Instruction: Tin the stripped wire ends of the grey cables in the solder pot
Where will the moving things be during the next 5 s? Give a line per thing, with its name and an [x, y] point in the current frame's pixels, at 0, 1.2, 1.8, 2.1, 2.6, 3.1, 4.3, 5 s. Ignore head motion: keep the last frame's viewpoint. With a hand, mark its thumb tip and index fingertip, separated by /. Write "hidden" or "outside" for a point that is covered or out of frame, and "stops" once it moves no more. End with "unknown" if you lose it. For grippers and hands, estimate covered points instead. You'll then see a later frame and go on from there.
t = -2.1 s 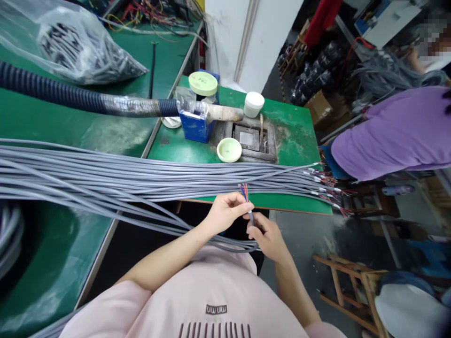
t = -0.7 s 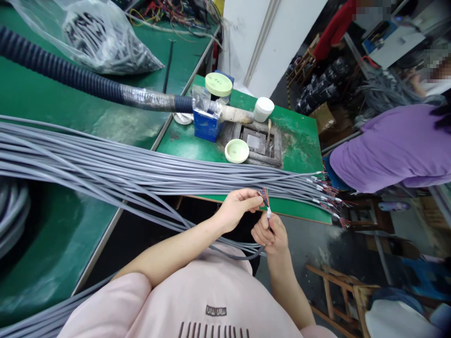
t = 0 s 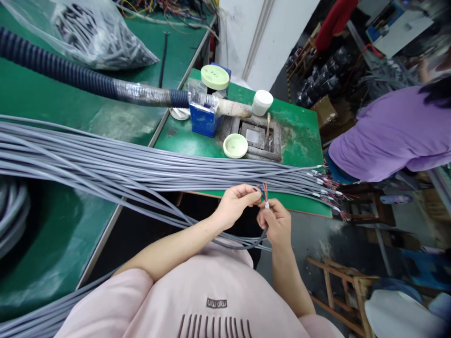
grey cable with stripped coloured wires: [267, 210] [272, 212] [270, 211] [271, 211] [271, 213] [271, 212] [268, 213] [259, 217]
right hand: [263, 208]/[259, 208] [274, 206]/[266, 215] [273, 207]/[265, 215] [272, 207]/[266, 215] [273, 207]/[266, 217] [273, 211]/[266, 220] [257, 209]/[260, 198] [266, 198]/[262, 192]

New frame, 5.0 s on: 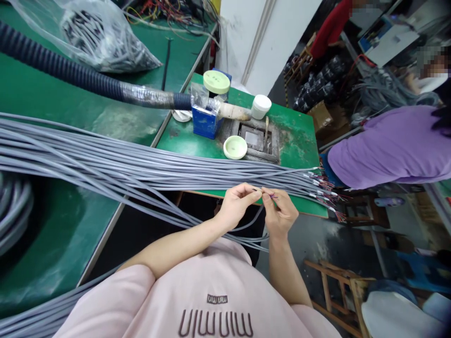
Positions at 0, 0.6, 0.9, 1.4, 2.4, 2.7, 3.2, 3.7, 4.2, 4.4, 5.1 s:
grey cable with stripped coloured wires: [258, 214] [254, 206] [266, 198] [267, 195] [276, 184] [275, 184] [277, 183] [277, 183] [257, 202] [253, 208] [240, 206]
left hand: [264, 193]/[258, 195] [249, 180]/[246, 183] [229, 171]/[229, 174] [231, 175]/[231, 177] [231, 175]/[232, 176] [232, 176]/[232, 176] [231, 175]/[233, 176] [231, 175]/[232, 176] [242, 181]/[241, 175] [246, 183]/[245, 179] [245, 190]/[244, 198]
right hand: [265, 196]/[261, 191] [254, 167]/[251, 172] [243, 144]/[247, 153] [233, 145]/[237, 151] [257, 135]/[258, 137] [256, 135]/[257, 137] [257, 135]/[259, 136] [258, 134]/[260, 138] [250, 171]/[250, 177] [247, 178]/[248, 189] [238, 205]/[234, 213]

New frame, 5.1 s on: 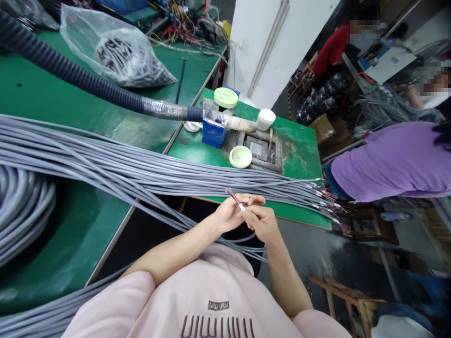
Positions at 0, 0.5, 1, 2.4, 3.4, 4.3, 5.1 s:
grey cable with stripped coloured wires: [245, 213] [255, 216] [255, 223] [254, 219] [278, 172] [283, 165] [290, 147]
left hand: [250, 198]/[249, 206] [256, 201]/[260, 203] [262, 210]/[265, 211] [249, 190]/[254, 190] [231, 186]/[230, 177] stops
right hand: [244, 212]/[239, 220] [267, 201]/[262, 203] [260, 190]/[256, 200] [251, 216]/[243, 211] [251, 148]/[248, 147] [254, 140]/[251, 143] [272, 126]/[269, 130]

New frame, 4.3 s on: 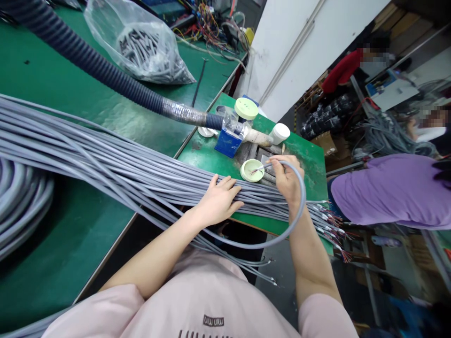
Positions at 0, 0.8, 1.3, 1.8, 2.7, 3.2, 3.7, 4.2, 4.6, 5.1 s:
grey cable with stripped coloured wires: [302, 191] [305, 168] [318, 175] [275, 239] [271, 244] [270, 243] [297, 279] hidden hidden hidden
grey cable with stripped coloured wires: hidden hidden hidden hidden hidden hidden hidden hidden [329, 230] [268, 247]
left hand: [242, 203]/[242, 190] [243, 201]/[244, 188] [243, 200]/[243, 188] [273, 214]/[274, 219] [280, 231]/[270, 236] [277, 229]/[267, 236] [265, 225]/[264, 222] [269, 210]/[270, 207] [271, 236]/[273, 229] [279, 233]/[265, 238]
right hand: [274, 160]/[269, 161] [290, 145]/[285, 148] [299, 152]/[292, 153] [277, 241]/[278, 232] [268, 245]/[258, 249] [267, 245]/[258, 249] [300, 265]/[293, 272] [280, 236]/[267, 235] [327, 232]/[315, 223] [262, 253]/[256, 248]

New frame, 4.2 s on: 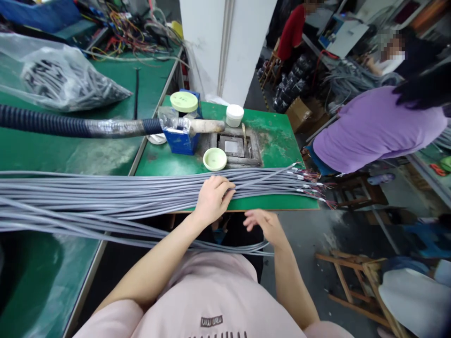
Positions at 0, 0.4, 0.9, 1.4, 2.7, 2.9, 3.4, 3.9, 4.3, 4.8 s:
grey cable with stripped coloured wires: hidden [288, 187] [242, 224] [240, 220] [236, 214] [240, 214] [246, 231] [250, 223] [253, 201] [251, 197]
left hand: [234, 190]/[235, 188] [240, 213]/[243, 206] [242, 207]/[235, 217] [231, 199]/[230, 203] [230, 196]/[227, 197] [230, 198]/[225, 203] [242, 206]/[238, 208] [225, 193]/[224, 193] [208, 184]/[207, 178] [207, 184]/[208, 180]
right hand: [255, 210]/[246, 214] [287, 190]/[275, 186] [241, 232]/[235, 230] [240, 224]/[234, 227] [235, 219]/[230, 219] [237, 218]/[231, 210] [245, 208]/[240, 205] [243, 188]/[243, 194] [223, 158]/[227, 164] [214, 157]/[217, 161]

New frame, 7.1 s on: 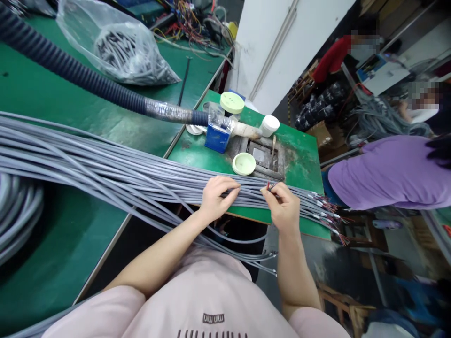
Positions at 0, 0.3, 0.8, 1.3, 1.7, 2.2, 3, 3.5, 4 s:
grey cable with stripped coloured wires: [266, 235] [266, 239] [263, 241] [260, 237] [255, 236] [258, 239] [256, 229] [251, 228] hidden
left hand: [240, 190]/[242, 189] [255, 206]/[254, 199] [252, 198]/[251, 200] [259, 207]/[266, 214] [259, 211]/[261, 220] [267, 224]/[267, 227] [257, 212]/[259, 212] [250, 202]/[251, 203] [268, 304]/[283, 301]
right hand: [264, 189]/[267, 200] [260, 199]/[259, 206] [256, 207]/[253, 204] [260, 212]/[256, 226] [269, 214]/[263, 199] [268, 200]/[269, 208] [264, 202]/[259, 200] [255, 224]/[245, 218] unknown

